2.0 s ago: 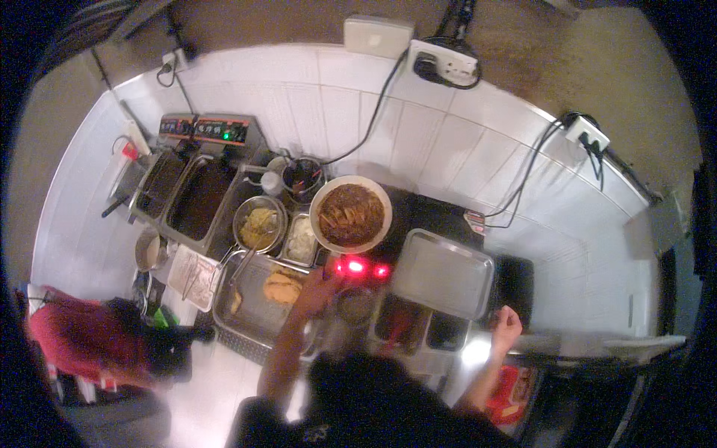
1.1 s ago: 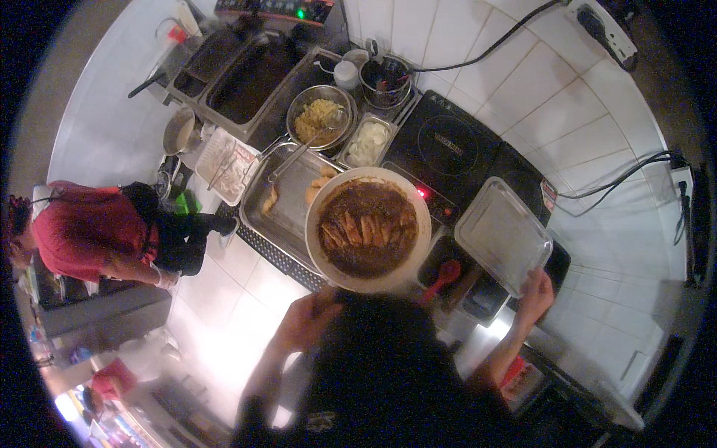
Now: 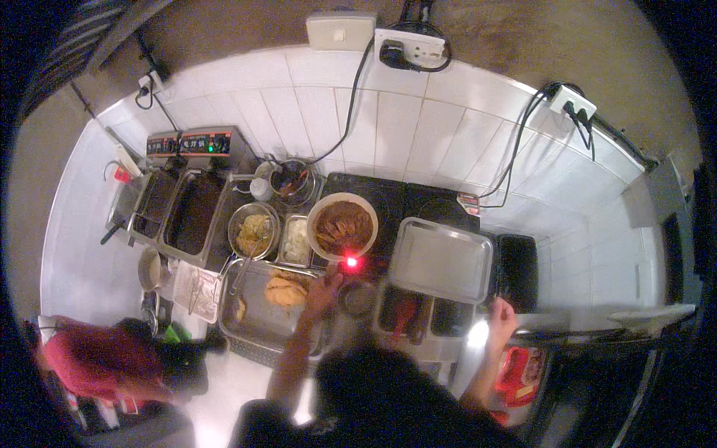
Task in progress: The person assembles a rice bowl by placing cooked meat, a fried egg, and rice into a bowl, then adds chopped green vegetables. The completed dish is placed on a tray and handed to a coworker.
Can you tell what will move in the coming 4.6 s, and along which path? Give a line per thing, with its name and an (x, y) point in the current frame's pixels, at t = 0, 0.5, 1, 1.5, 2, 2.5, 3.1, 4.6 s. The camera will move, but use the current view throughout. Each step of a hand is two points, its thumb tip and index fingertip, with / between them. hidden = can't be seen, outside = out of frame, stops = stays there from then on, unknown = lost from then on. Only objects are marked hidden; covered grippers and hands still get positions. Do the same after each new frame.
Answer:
white frying pan with wooden handle: (343, 226) (337, 227) (343, 221) (354, 211) stops
red plastic cheese container: (529, 389) (529, 389) (529, 389) (529, 389) (529, 389) (529, 389) (507, 401) hidden
left hand: (341, 274)/(338, 279) (335, 275)/(328, 278) (339, 265)/(331, 272) (344, 250)/(336, 266) (333, 246)/(331, 230) (306, 279)/(302, 268) (307, 310)/(299, 303) (260, 345)/(257, 338)
right hand: (497, 302)/(495, 301) (478, 320)/(475, 319) (467, 343)/(465, 340) (465, 357)/(462, 356) (459, 353)/(460, 350) (478, 399)/(472, 400) (493, 406)/(488, 409) (288, 155)/(290, 153)

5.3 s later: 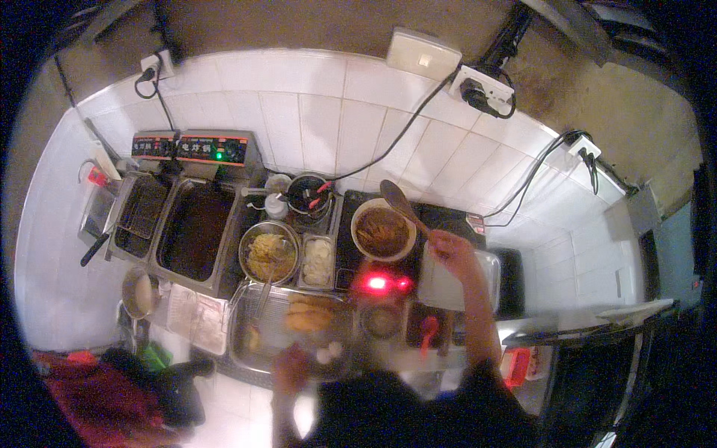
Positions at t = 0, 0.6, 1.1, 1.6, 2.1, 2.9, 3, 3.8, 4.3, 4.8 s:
wooden spoon: (412, 218) (405, 221) (406, 227) (395, 221) (402, 226) (417, 224) (416, 224) (420, 230) (419, 232) (419, 203)
right hand: (439, 239)/(434, 235) (420, 226)/(423, 220) (424, 230)/(429, 225) (412, 223)/(417, 216) (414, 226)/(419, 219) (441, 223)/(445, 217) (442, 224)/(445, 217) (448, 222)/(450, 214) (445, 225)/(447, 218) (442, 206)/(447, 202)

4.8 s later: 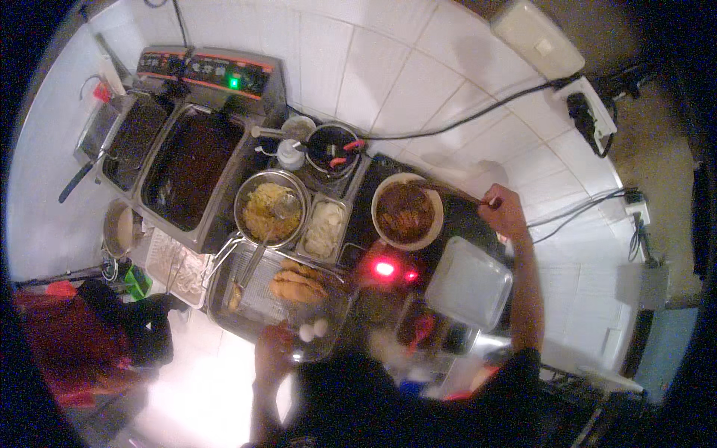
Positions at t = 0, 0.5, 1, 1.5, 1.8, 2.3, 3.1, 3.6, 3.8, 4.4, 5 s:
yellow cheese slice: hidden hidden (463, 397) (463, 397) (460, 395) (456, 392) (463, 394) (460, 398) (458, 401) (484, 404) (445, 371)
left hand: (293, 336)/(288, 326) (272, 336)/(271, 323) (358, 342)/(365, 326) (429, 387)/(433, 381) (428, 389)/(434, 384) (414, 390)/(422, 382) (401, 385)/(407, 376) (414, 396)/(420, 386) (420, 402)/(423, 392) (448, 384)/(448, 380) (412, 342)/(411, 344)
right hand: (478, 205)/(485, 202) (351, 152)/(360, 144) (454, 397)/(448, 400) (452, 385)/(456, 394) (454, 383)/(463, 387) (443, 386)/(450, 388) (448, 386)/(453, 392) (459, 385)/(464, 388) (461, 388)/(465, 390) (472, 398)/(470, 397) (437, 368)/(434, 361)

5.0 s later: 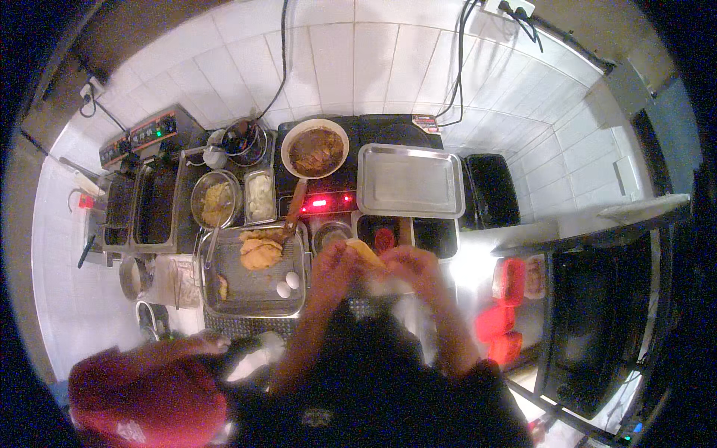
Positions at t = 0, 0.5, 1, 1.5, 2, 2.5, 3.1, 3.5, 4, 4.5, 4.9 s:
yellow cheese slice: (365, 253) (359, 248) (364, 249) (364, 242) (365, 240) (366, 242) (357, 239) (357, 243) stops
left hand: (353, 251)/(356, 254) (350, 245)/(355, 245) (356, 245)/(362, 244) (355, 241)/(360, 242) (356, 240)/(363, 240) (359, 241)/(367, 239) (371, 253)/(365, 234) (363, 249)/(362, 236) (366, 256)/(363, 242) (363, 256)/(361, 245) (366, 260)/(366, 250)
right hand: (385, 265)/(382, 261) (380, 255)/(377, 255) (381, 251)/(379, 258) (381, 252)/(379, 253) (382, 252)/(380, 254) (380, 252)/(380, 257) (372, 254)/(376, 251) (370, 256)/(377, 253) (360, 254)/(368, 250) (362, 252)/(368, 250) (364, 250)/(370, 250)

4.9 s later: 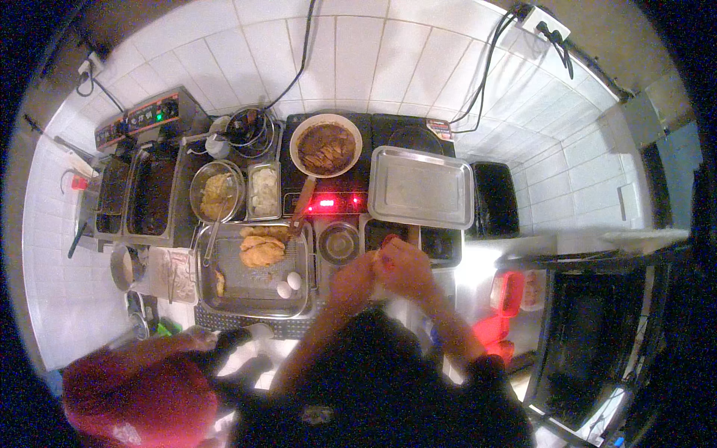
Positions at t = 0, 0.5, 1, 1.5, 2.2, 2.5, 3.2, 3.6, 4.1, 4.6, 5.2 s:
yellow cheese slice: (375, 258) (379, 262) (371, 256) (371, 262) (367, 254) (362, 264) (362, 263) (352, 253) (337, 210) (344, 148) (328, 154)
clear plastic wrapper: hidden hidden hidden hidden hidden hidden (379, 260) (369, 225) (358, 184) (347, 146) (332, 152)
left hand: (375, 266)/(374, 256) (383, 264)/(381, 259) (372, 254)/(368, 252) (380, 267)/(369, 257) (369, 264)/(361, 257) (365, 261)/(359, 251) (362, 269)/(364, 255) (346, 252)/(350, 247) (328, 210)/(331, 206) (317, 170)/(316, 166) (290, 224)/(291, 222)
right hand: (377, 258)/(382, 258) (390, 254)/(394, 253) (385, 259)/(390, 260) (376, 265)/(382, 265) (372, 267)/(376, 268) (375, 268)/(381, 272) (386, 261)/(383, 260) (369, 242)/(361, 240) (346, 199)/(340, 196) (350, 147)/(350, 143) (335, 162)/(331, 160)

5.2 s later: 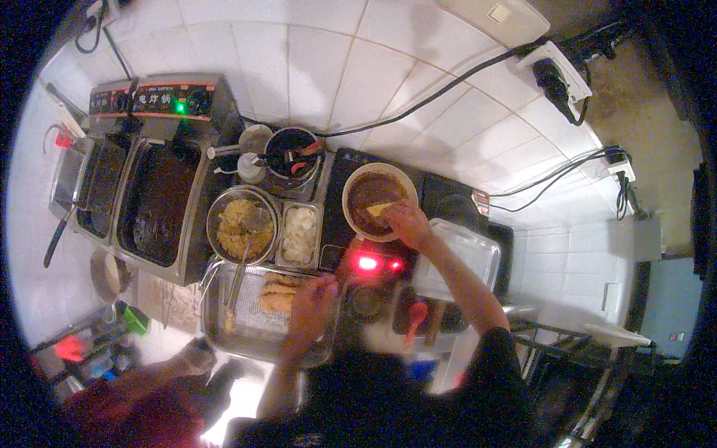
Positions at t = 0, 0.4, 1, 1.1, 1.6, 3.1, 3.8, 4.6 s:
clear plastic wrapper: (383, 208) (382, 208) (384, 207) (385, 209) (385, 211) (394, 196) (558, 227) hidden
left hand: (334, 287)/(331, 280) (338, 289)/(334, 281) (370, 220)/(371, 215) (369, 219)/(370, 214) (365, 222)/(372, 207) (360, 205)/(360, 195) (345, 264)/(328, 251) (320, 322)/(308, 317)
right hand: (385, 221)/(380, 217) (388, 223)/(384, 219) (385, 225)/(382, 220) (387, 225)/(385, 220) (390, 216)/(393, 216) (400, 201)/(399, 198) (558, 237)/(559, 234) (485, 274)/(477, 280)

